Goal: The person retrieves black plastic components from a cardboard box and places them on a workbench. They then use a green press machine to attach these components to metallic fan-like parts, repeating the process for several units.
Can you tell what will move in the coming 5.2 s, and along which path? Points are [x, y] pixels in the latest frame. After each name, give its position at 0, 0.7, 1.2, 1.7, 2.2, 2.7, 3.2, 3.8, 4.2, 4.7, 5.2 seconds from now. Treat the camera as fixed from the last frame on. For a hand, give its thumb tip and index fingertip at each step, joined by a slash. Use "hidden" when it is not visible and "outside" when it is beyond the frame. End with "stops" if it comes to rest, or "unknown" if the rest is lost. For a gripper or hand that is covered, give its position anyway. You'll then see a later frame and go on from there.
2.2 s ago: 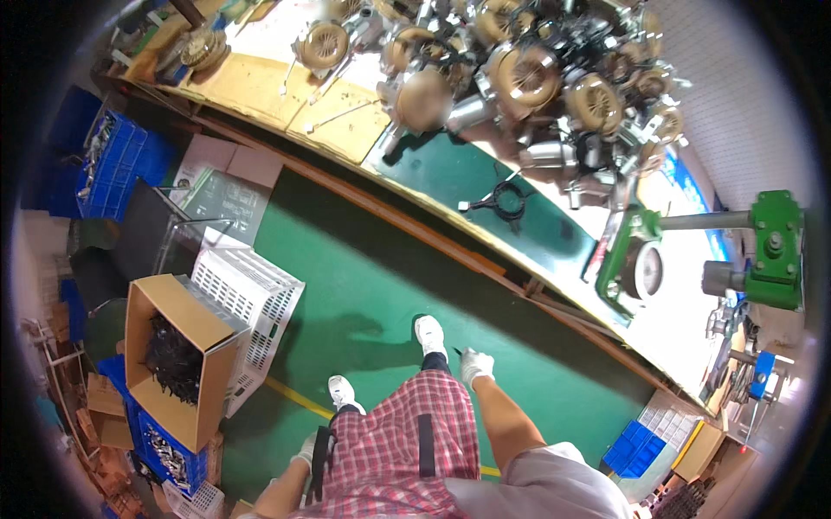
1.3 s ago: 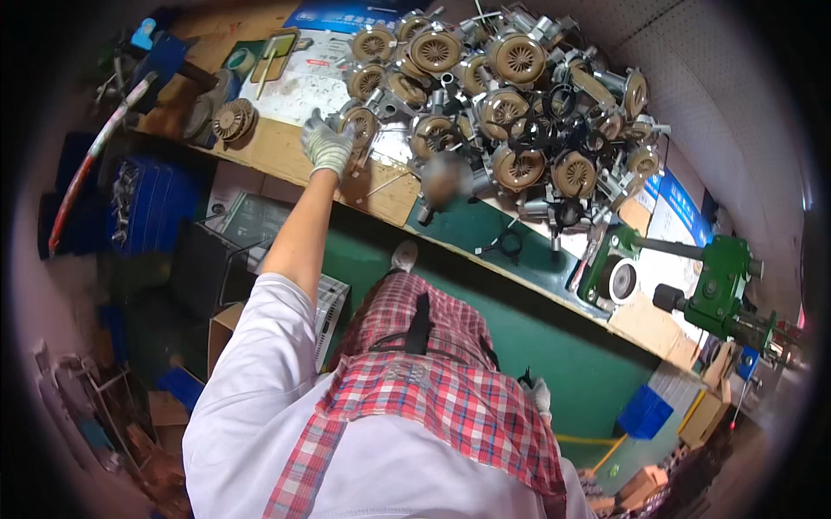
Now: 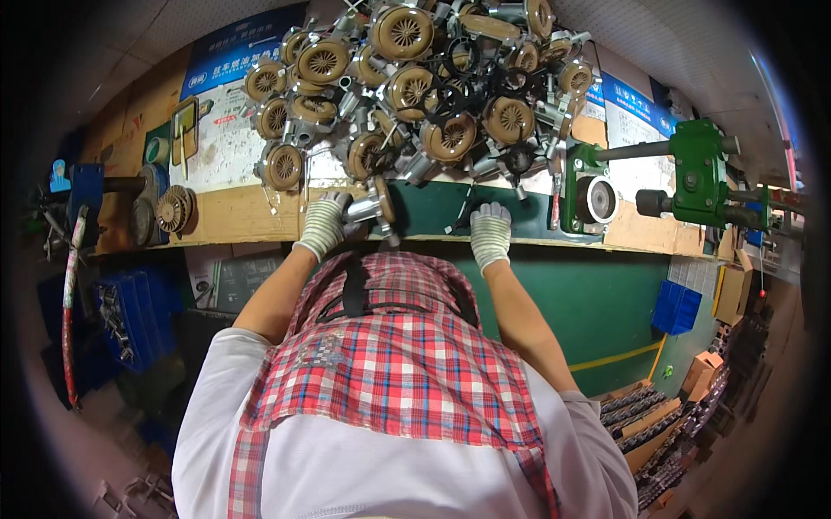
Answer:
metal pump housing with tan impeller: [371, 208] [420, 212] [510, 228] [529, 221] [515, 224] [520, 232] [515, 235] [511, 235] [508, 237] [583, 219] [593, 205]
black plastic ring bracket: [478, 208] [503, 230] [552, 192] [573, 235] [517, 226] [512, 233] [503, 234] [498, 237] [496, 239] [576, 216] hidden
left hand: [353, 224]/[348, 200] [406, 230]/[407, 201] [502, 249]/[496, 225] [532, 228]/[505, 195] [500, 242]/[502, 211] [506, 248]/[502, 209] [492, 255]/[491, 219] [485, 266]/[487, 218] [484, 267]/[482, 223] [578, 209]/[572, 193] [592, 202]/[596, 179]
right hand: [477, 221]/[478, 219] [501, 239]/[505, 235] [549, 207]/[553, 197] [587, 234]/[575, 235] [526, 229]/[529, 213] [528, 232]/[524, 214] [517, 255]/[519, 214] [511, 253]/[514, 218] [511, 251]/[516, 218] [631, 242]/[630, 233] [803, 233]/[800, 224]

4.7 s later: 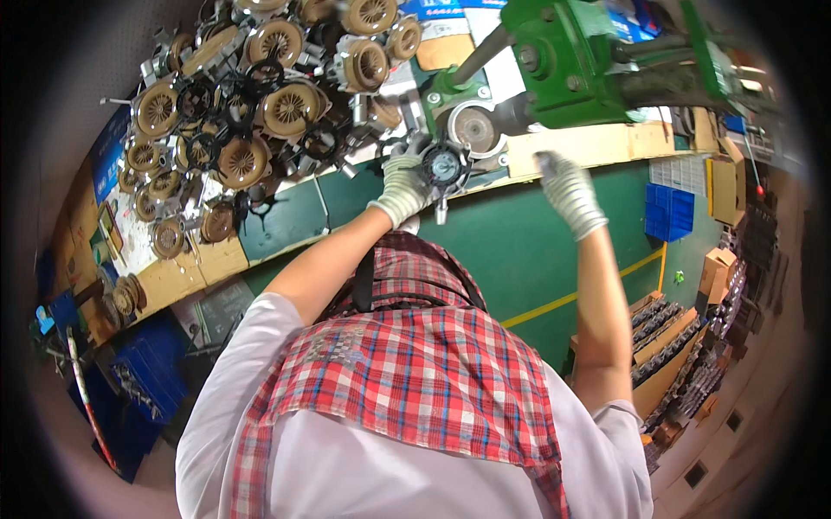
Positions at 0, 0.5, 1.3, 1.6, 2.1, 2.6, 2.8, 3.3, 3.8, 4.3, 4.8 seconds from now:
metal pump housing with tan impeller: [444, 167] [476, 138] [479, 143] [476, 143] [493, 145] [403, 198] [375, 213] [373, 215] [390, 220] [437, 209] [374, 212]
black plastic ring bracket: [444, 165] hidden hidden hidden hidden [403, 196] [375, 211] [373, 214] [389, 221] [436, 206] [373, 213]
metal file with red handle: [415, 123] [415, 123] [415, 123] [415, 123] [415, 123] [415, 123] [415, 123] [415, 123] [415, 123] [415, 123] [420, 148]
press lever with red taped grip: hidden hidden [621, 204] [571, 181] [713, 220] hidden hidden hidden hidden hidden hidden
left hand: [440, 157]/[433, 139] [478, 135]/[476, 106] [466, 125]/[471, 110] [455, 102]/[471, 108] [481, 136]/[483, 117] [413, 197]/[396, 173] [371, 202]/[363, 185] [379, 220]/[363, 189] [395, 227]/[389, 190] [431, 197]/[428, 185] [379, 219]/[365, 189]

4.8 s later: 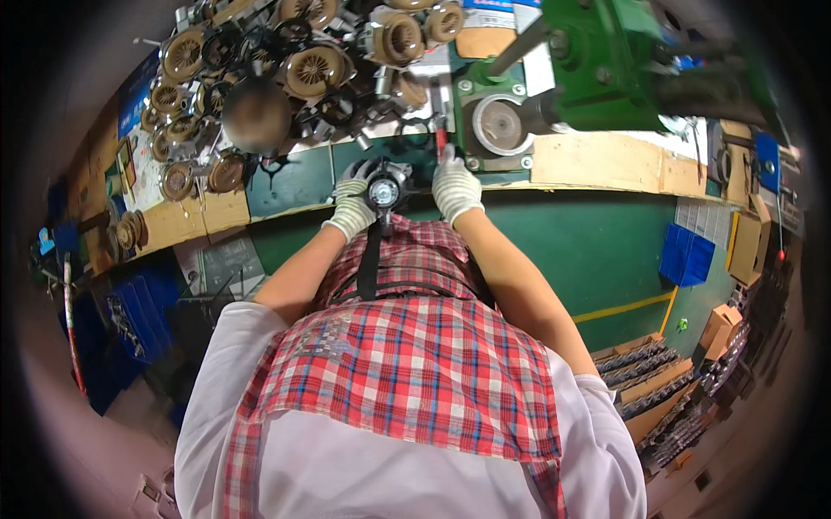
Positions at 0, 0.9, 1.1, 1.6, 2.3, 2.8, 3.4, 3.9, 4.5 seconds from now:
metal pump housing with tan impeller: [384, 191] [389, 196] [390, 197] [387, 196] [451, 200] [601, 141] hidden hidden hidden
black plastic ring bracket: [383, 191] [389, 195] [390, 196] [387, 194] [451, 201] [603, 137] hidden hidden hidden
metal pump housing with tan impeller: [222, 173] [222, 173] [222, 173] [222, 173] [222, 173] [222, 173] [210, 168] [224, 195] [202, 211]
black plastic ring bracket: [270, 165] [270, 165] [270, 165] [270, 165] [270, 165] [270, 165] [270, 165] [270, 165] [233, 153]
metal file with red handle: [441, 132] [413, 203] [427, 196] [433, 168] [448, 144] stops
left hand: [389, 198]/[379, 166] [387, 209]/[387, 172] [385, 211]/[385, 171] [385, 207]/[384, 172] [443, 213]/[454, 174] [335, 217]/[325, 209] [229, 185]/[218, 176] [242, 217]/[237, 211] [233, 236]/[225, 222]
right hand: [445, 170]/[451, 153] [429, 235]/[438, 204] [434, 227]/[444, 191] [447, 200]/[455, 176] [446, 220]/[454, 179] [612, 138]/[619, 124] [463, 202]/[468, 194] [261, 166]/[260, 156] [232, 141]/[235, 130]

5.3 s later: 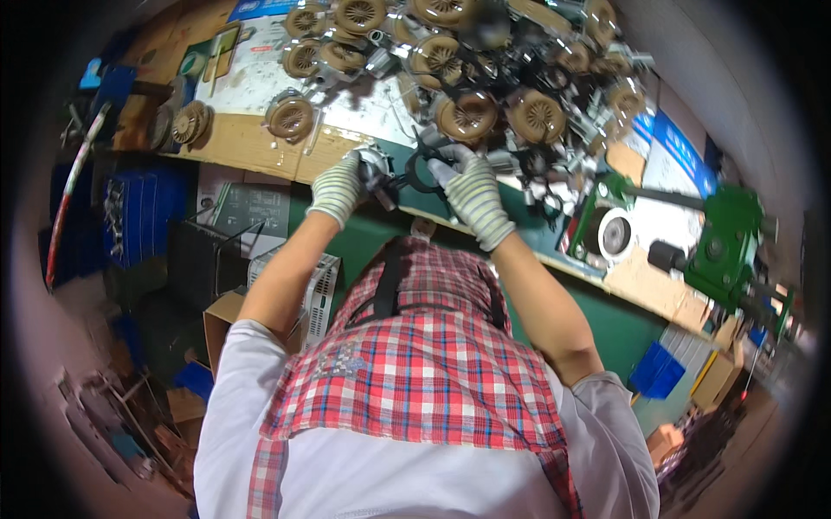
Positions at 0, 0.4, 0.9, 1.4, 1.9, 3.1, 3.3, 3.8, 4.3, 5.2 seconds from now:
metal pump housing with tan impeller: [371, 171] [500, 224] [512, 223] [509, 219] [501, 218] [502, 231] [503, 232] [496, 232] [496, 230] [539, 236]
black plastic ring bracket: [430, 167] [494, 305] [528, 311] [527, 257] [514, 237] [500, 233] [503, 233] [492, 232] [491, 231] [540, 233]
left hand: [374, 183]/[355, 162] [506, 244]/[497, 215] [512, 243]/[514, 198] [493, 236]/[506, 196] [508, 235]/[508, 196] [489, 244]/[502, 214] [492, 240]/[501, 218] [472, 244]/[494, 212] [488, 235]/[491, 216] [541, 234]/[543, 212]
right hand: [433, 164]/[440, 156] [501, 303]/[500, 291] [544, 325]/[523, 309] [529, 265]/[555, 242] [513, 247]/[529, 229] [523, 238]/[531, 222] [522, 239]/[533, 222] [495, 244]/[516, 214] [496, 242]/[516, 214] [625, 303]/[625, 303]

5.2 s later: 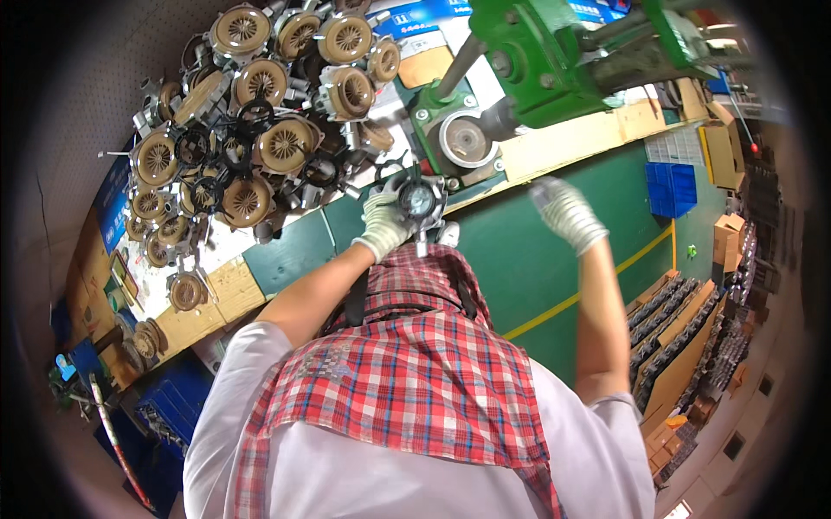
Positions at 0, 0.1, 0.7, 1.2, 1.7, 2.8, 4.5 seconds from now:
metal pump housing with tan impeller: [419, 200] [444, 182] [478, 153] [472, 155] [469, 155] [385, 233] hidden
black plastic ring bracket: [418, 197] [444, 179] hidden hidden hidden [386, 234] hidden
press lever with red taped grip: hidden hidden [719, 93] [637, 194] [569, 176] hidden hidden
left hand: [415, 200]/[404, 180] [447, 181]/[439, 170] [479, 139]/[472, 117] [456, 142]/[461, 133] [446, 129]/[459, 120] [395, 238]/[379, 209] [237, 286]/[223, 303]
right hand: [533, 192]/[536, 190] [606, 158]/[602, 156] [758, 154]/[763, 128] [638, 279]/[647, 249] [559, 223]/[573, 209] [646, 145]/[645, 135] [594, 125]/[601, 116]

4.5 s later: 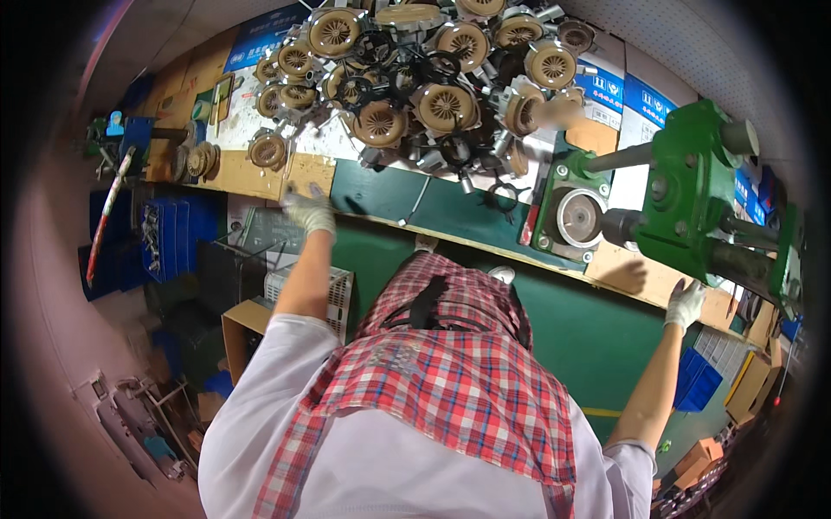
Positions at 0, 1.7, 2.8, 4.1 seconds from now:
metal pump housing with tan impeller: [267, 151] [332, 202] [479, 232] [485, 220]
black plastic ring bracket: [503, 197] [495, 234] [484, 235] [471, 228]
left hand: [309, 184]/[287, 188] [334, 207]/[337, 197] [467, 237]/[479, 204] [467, 257]/[481, 210]
right hand: [682, 278]/[692, 275] [501, 232]/[527, 235] [484, 243]/[510, 232] [460, 245]/[479, 212]

